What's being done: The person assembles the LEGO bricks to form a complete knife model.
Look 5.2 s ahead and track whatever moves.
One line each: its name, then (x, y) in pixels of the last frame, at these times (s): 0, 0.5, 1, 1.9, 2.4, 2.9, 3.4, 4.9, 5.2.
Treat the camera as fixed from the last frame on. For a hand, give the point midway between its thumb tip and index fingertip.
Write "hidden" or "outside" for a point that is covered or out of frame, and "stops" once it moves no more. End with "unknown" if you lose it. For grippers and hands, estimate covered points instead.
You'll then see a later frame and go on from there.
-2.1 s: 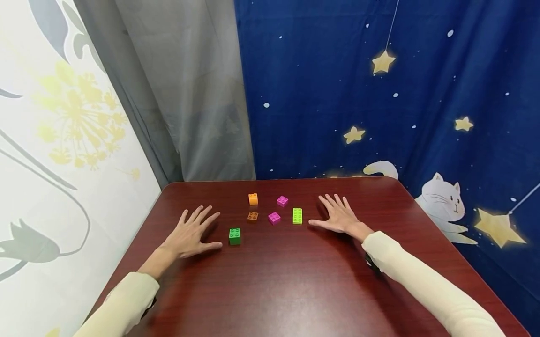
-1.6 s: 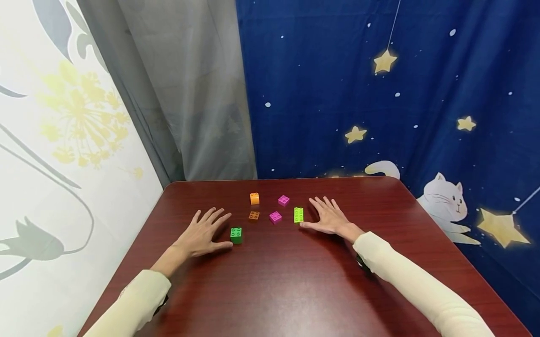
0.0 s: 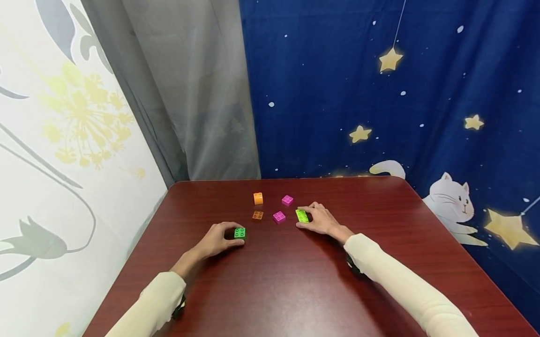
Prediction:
lime green long brick: (302, 216) (304, 215) (303, 216) (281, 217) (261, 220) (246, 225) (241, 229) stops
right hand: (293, 216) (297, 215) (297, 218) (274, 219) (253, 222) (238, 227) (233, 232) stops

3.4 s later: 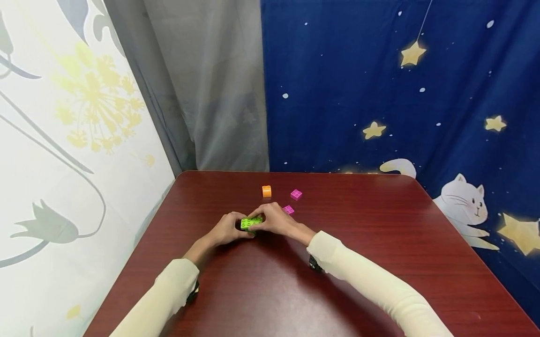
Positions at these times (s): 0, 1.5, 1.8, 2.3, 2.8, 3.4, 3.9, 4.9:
magenta square brick: (289, 210) (289, 210) (289, 210) (289, 210) (289, 210) (287, 210) (286, 210) (269, 211)
right hand: (243, 225) (242, 226) (243, 226) (255, 222) (277, 210) (281, 210) (278, 211) (261, 214)

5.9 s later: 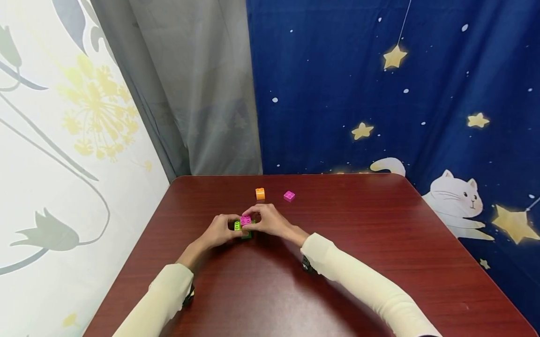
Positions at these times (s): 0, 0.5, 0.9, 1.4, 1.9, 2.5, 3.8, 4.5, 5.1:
brown flat square brick: (260, 210) (260, 210) (260, 210) (260, 210) (260, 210) (259, 210) (260, 209) (247, 216) (245, 219)
right hand: (238, 223) (237, 224) (237, 224) (245, 223) (257, 213) (255, 212) (253, 211) (240, 218) (237, 220)

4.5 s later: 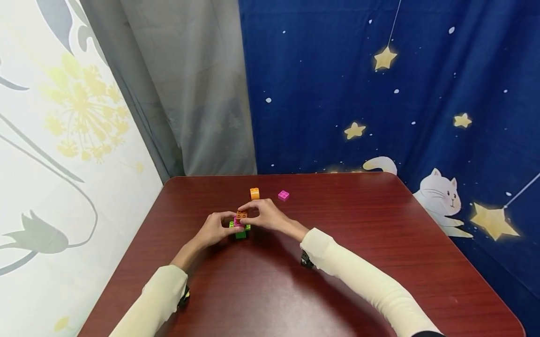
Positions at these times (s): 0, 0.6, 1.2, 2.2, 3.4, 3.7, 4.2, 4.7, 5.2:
magenta square brick: (284, 196) (284, 196) (284, 196) (284, 196) (284, 196) (284, 195) (284, 194) (282, 199) (278, 209)
right hand: (234, 218) (231, 219) (230, 219) (237, 220) (273, 201) (279, 197) (279, 196) (276, 201) (272, 210)

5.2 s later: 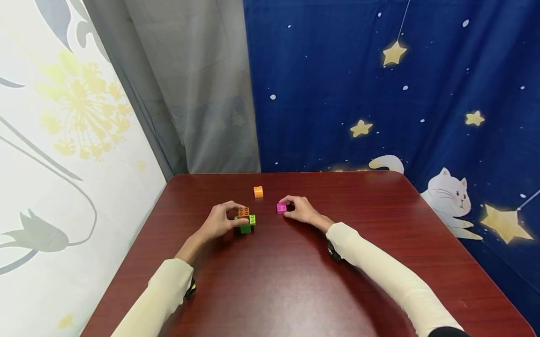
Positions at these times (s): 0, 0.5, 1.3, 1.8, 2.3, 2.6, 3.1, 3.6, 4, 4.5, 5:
magenta square brick: (282, 208) (278, 216) (272, 203) (259, 199) (247, 205) (243, 208) stops
right hand: (276, 209) (270, 218) (262, 206) (249, 201) (238, 208) stops

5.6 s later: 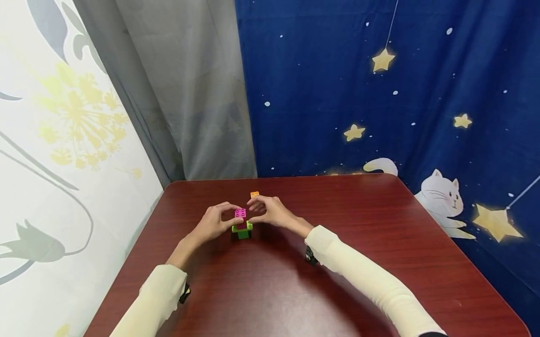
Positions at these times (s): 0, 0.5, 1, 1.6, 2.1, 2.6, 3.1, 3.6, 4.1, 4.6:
orange curved brick: (255, 196) (255, 196) (255, 196) (255, 196) (256, 202) (262, 210) (268, 216) (273, 219) (273, 217) (267, 207)
right hand: (244, 213) (260, 206) (261, 201) (253, 196) (254, 201) (259, 212) (261, 217) (264, 220) (265, 217) (258, 207)

